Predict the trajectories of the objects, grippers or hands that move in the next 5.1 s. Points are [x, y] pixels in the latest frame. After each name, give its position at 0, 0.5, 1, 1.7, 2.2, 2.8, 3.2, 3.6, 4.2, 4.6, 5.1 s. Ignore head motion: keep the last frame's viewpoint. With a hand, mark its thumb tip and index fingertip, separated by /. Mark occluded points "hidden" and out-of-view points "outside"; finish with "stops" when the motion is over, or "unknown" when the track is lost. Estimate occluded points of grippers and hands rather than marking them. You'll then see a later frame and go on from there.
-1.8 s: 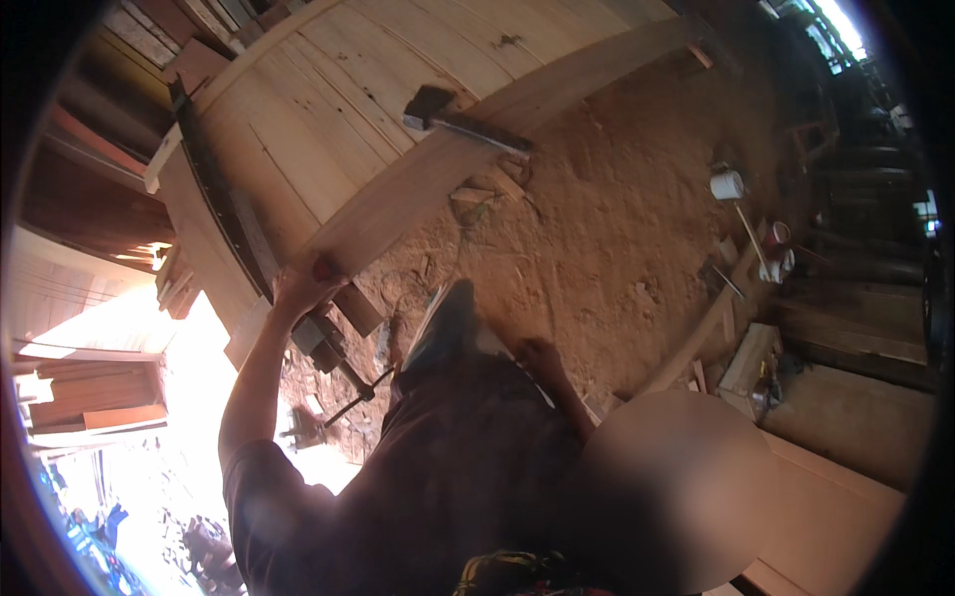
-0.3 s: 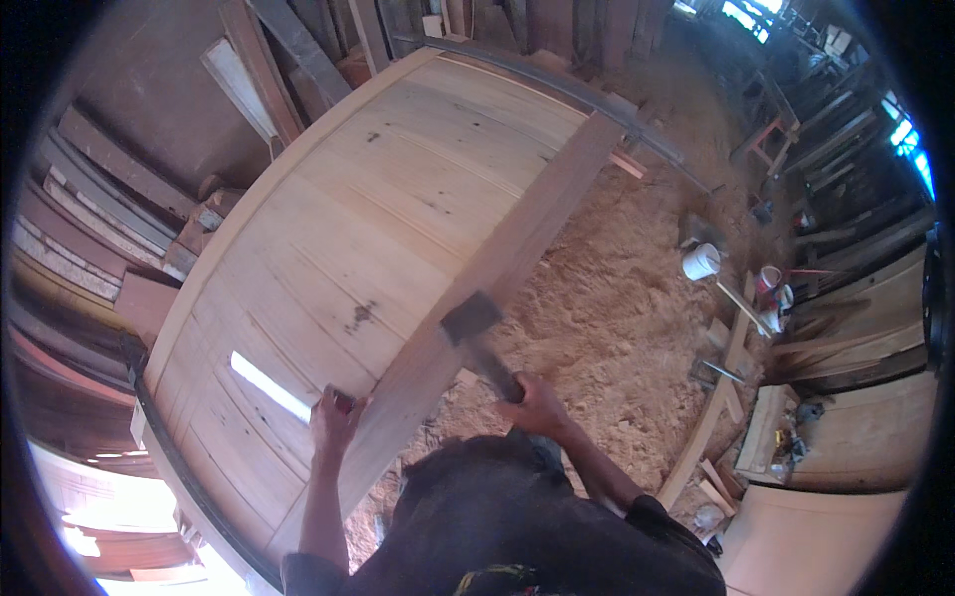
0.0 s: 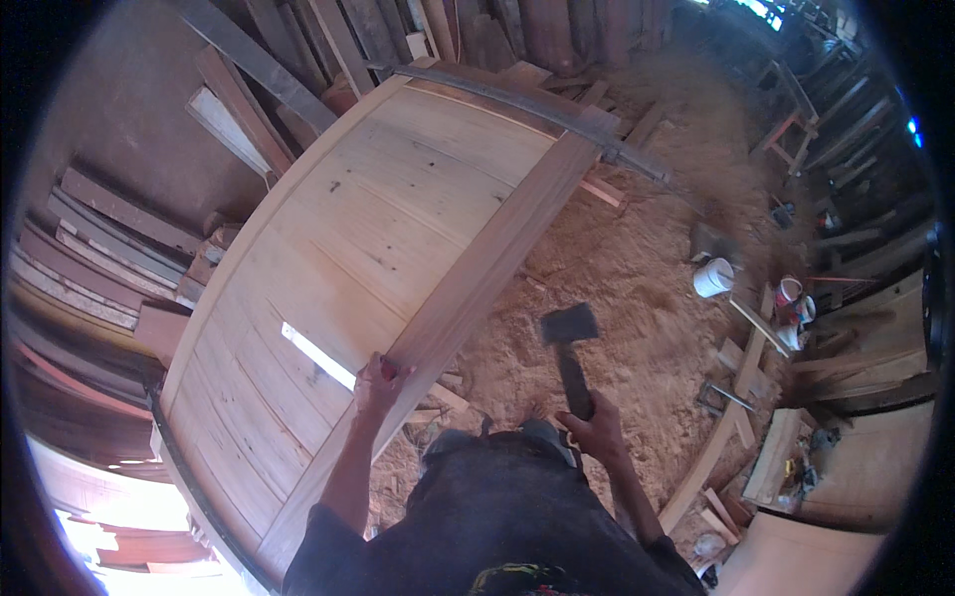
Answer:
short-handled sledge hammer: [571, 355] [583, 263] [497, 189] [543, 163] stops
steel try square with red handle: [340, 372] [366, 356] [366, 369] [423, 118] [418, 95] [415, 93] [532, 113] [557, 122] [558, 128] [495, 131] [478, 140]
left hand: [409, 368]/[385, 364] [418, 325]/[403, 343] [391, 340]/[389, 356] [412, 116]/[410, 120] [413, 90]/[414, 94] [412, 87]/[414, 94] [555, 134]/[545, 135] [601, 155]/[585, 147] [595, 161]/[586, 155] [517, 147]/[511, 151] [509, 157]/[492, 169]
right hand: [558, 411]/[574, 403] [589, 327]/[600, 317] [527, 236]/[525, 220] [572, 128]/[571, 119] [572, 127]/[572, 120] [571, 124]/[570, 114] [569, 122]/[570, 115] [568, 120]/[569, 113] [566, 120]/[568, 116] [609, 125]/[608, 122] [698, 223]/[702, 229]

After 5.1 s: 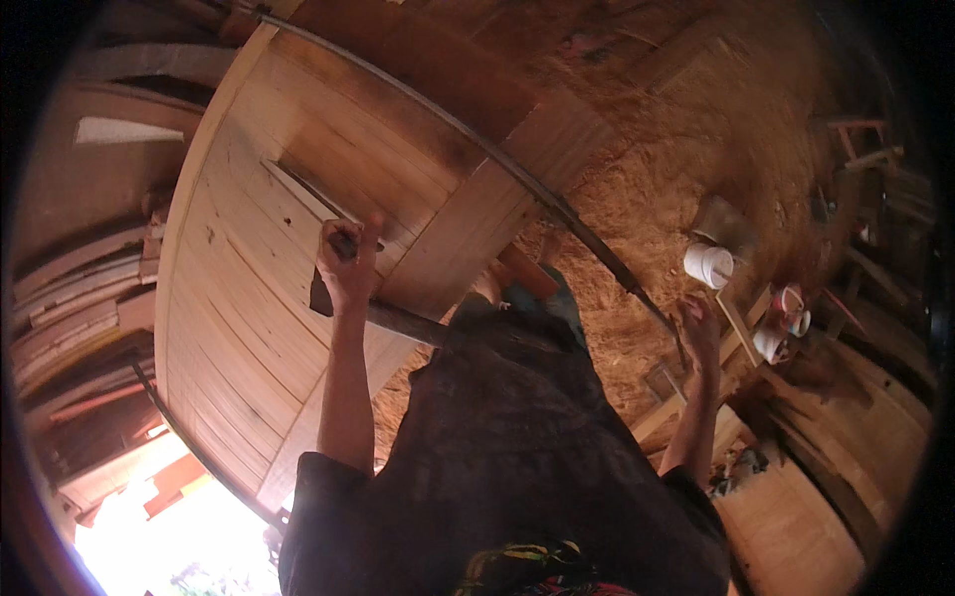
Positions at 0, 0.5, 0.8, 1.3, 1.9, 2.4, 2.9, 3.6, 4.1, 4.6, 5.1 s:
long steel bar clamp with T-handle: [504, 161] [505, 178] [507, 181] [497, 199] [489, 170] [466, 145] [480, 162] [477, 173] [473, 185] stops
small flat wooden block: hidden hidden hidden [533, 185] hidden hidden hidden hidden [521, 238] [509, 238] [544, 300]
left hand: [377, 219]/[356, 235] [394, 218]/[365, 208] [583, 231]/[581, 202] [653, 321]/[643, 325] [674, 362]/[697, 334] [518, 234]/[561, 184] [517, 230]/[561, 188] [509, 220]/[555, 180] [502, 221]/[553, 181] [506, 220]/[556, 183] [513, 219]/[544, 191]
right hand: [678, 297]/[686, 292] [654, 312]/[654, 332] [635, 329]/[636, 338] [636, 328]/[640, 315] [613, 328]/[621, 319] [679, 286]/[649, 307] [662, 300]/[670, 304] [592, 355]/[593, 354] [537, 220]/[522, 201] [529, 220]/[516, 209] [548, 304]/[546, 293]

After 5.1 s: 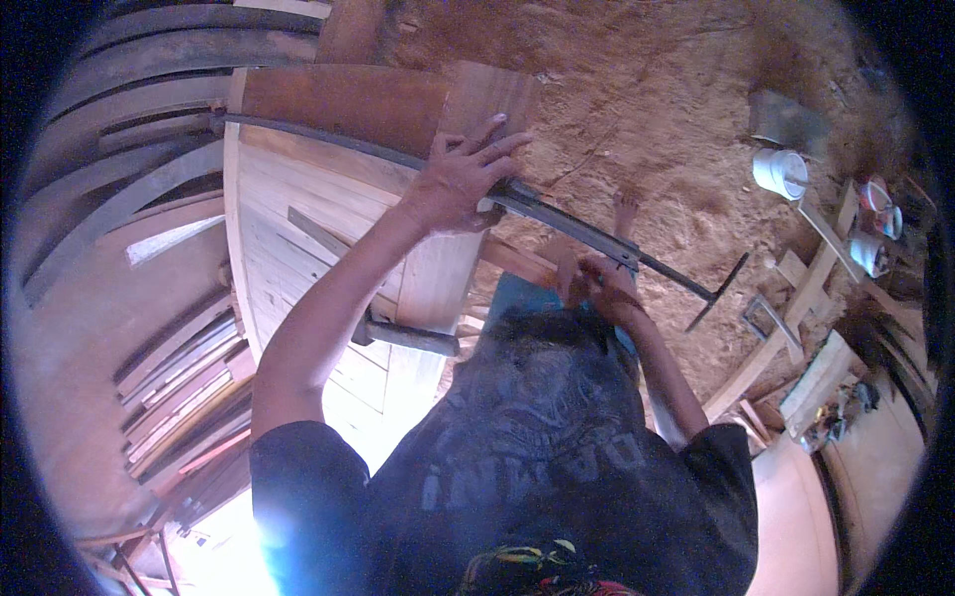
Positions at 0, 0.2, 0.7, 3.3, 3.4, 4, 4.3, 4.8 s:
long steel bar clamp with T-handle: [466, 180] [464, 174] [463, 173] [321, 118] stops
small flat wooden block: [569, 277] [586, 284] [589, 220] hidden hidden hidden hidden hidden
left hand: [494, 209]/[512, 170] [493, 209]/[512, 171] [506, 213]/[524, 173] [242, 113]/[250, 115] stops
right hand: [581, 277]/[579, 265] [613, 305]/[607, 294] [618, 232]/[616, 214] [357, 135]/[344, 121] stops

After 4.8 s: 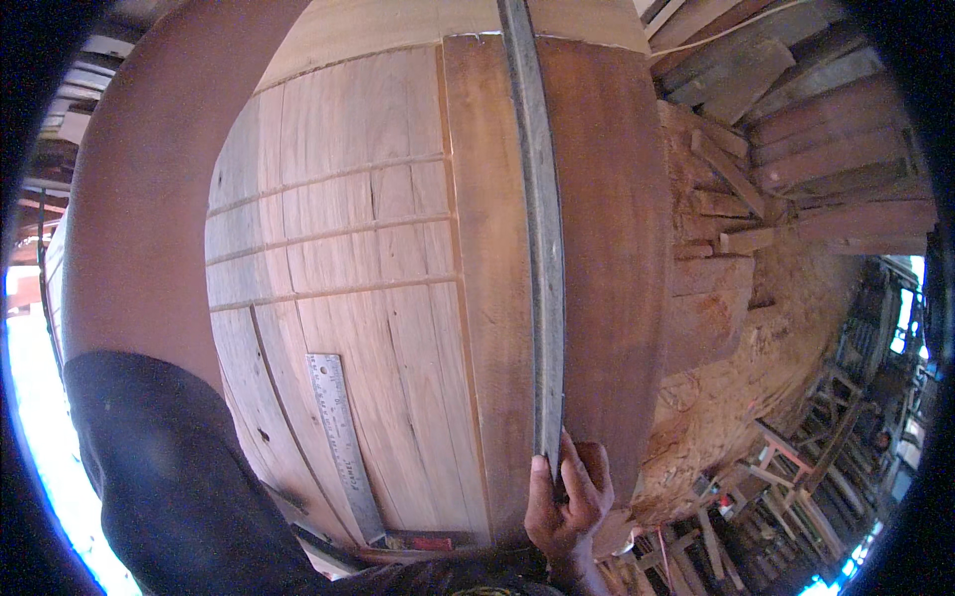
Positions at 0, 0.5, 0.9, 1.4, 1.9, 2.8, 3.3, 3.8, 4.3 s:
long steel bar clamp with T-handle: [549, 328] [548, 327] [545, 331] [547, 337] [542, 424] [513, 467] [530, 530] stops
small flat wooden block: hidden hidden hidden hidden hidden [583, 545] [483, 573] [487, 484] [527, 497]
left hand: outside outside outside outside [615, 185]/[632, 119] [583, 396]/[627, 338] [506, 542]/[578, 532] [504, 528]/[547, 531] [505, 531]/[544, 534]
right hand: [542, 459]/[557, 426] [543, 459]/[556, 428] [540, 461]/[553, 432] [543, 462]/[554, 435] [536, 446]/[555, 413] [570, 560]/[583, 551] [480, 584]/[496, 571] [496, 495]/[519, 483] [555, 501]/[558, 477]

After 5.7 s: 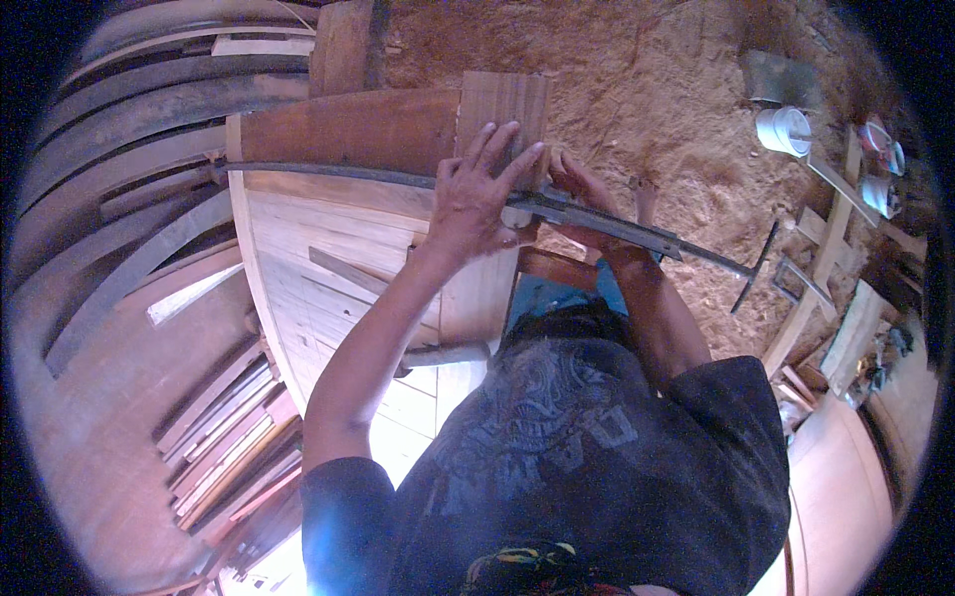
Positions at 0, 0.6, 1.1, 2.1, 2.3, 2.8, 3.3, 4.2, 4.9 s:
long steel bar clamp with T-handle: [485, 194] [496, 196] [499, 198] [468, 188] [464, 190] [465, 202] [474, 208] [477, 166] [471, 178]
left hand: [530, 229]/[542, 147] [527, 231]/[539, 147] [519, 230]/[533, 148] [540, 238]/[559, 186] [540, 216]/[567, 185] [550, 217]/[557, 205] [563, 216]/[565, 206] [667, 239]/[677, 195] [593, 235]/[604, 196]
right hand: [566, 156]/[530, 149] [763, 303]/[727, 293] [723, 277]/[737, 248] [744, 245]/[741, 252] [734, 271]/[754, 232] [731, 241]/[730, 284] [736, 256]/[750, 260] [748, 218]/[746, 223] [727, 256]/[727, 240]

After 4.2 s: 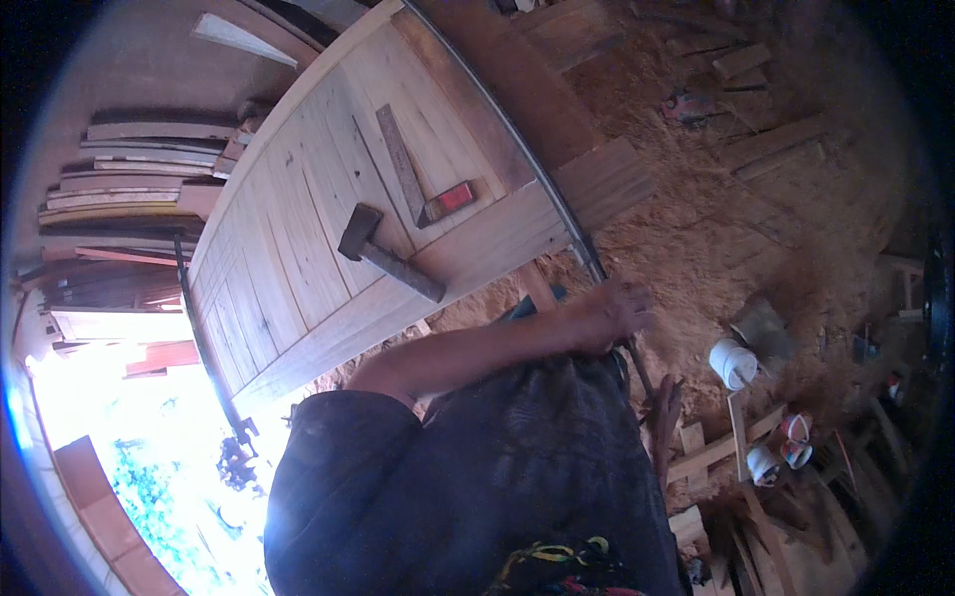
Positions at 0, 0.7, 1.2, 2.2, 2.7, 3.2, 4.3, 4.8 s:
long steel bar clamp with T-handle: [545, 182] [541, 185] [535, 201] [552, 196] [548, 185] [547, 186] [538, 184] [538, 188]
left hand: [615, 339]/[648, 319] [572, 294]/[601, 279] [571, 295]/[577, 287] [595, 288]/[604, 286] [594, 256]/[608, 253] [588, 263]/[595, 262] [555, 247]/[578, 243] [559, 240]/[571, 238]
right hand: [669, 377]/[663, 381] [640, 384]/[647, 376] [650, 394]/[638, 396] [664, 386]/[640, 395] [668, 373]/[647, 388] [661, 380]/[667, 383] [642, 420]/[645, 413] [647, 397]/[641, 386]

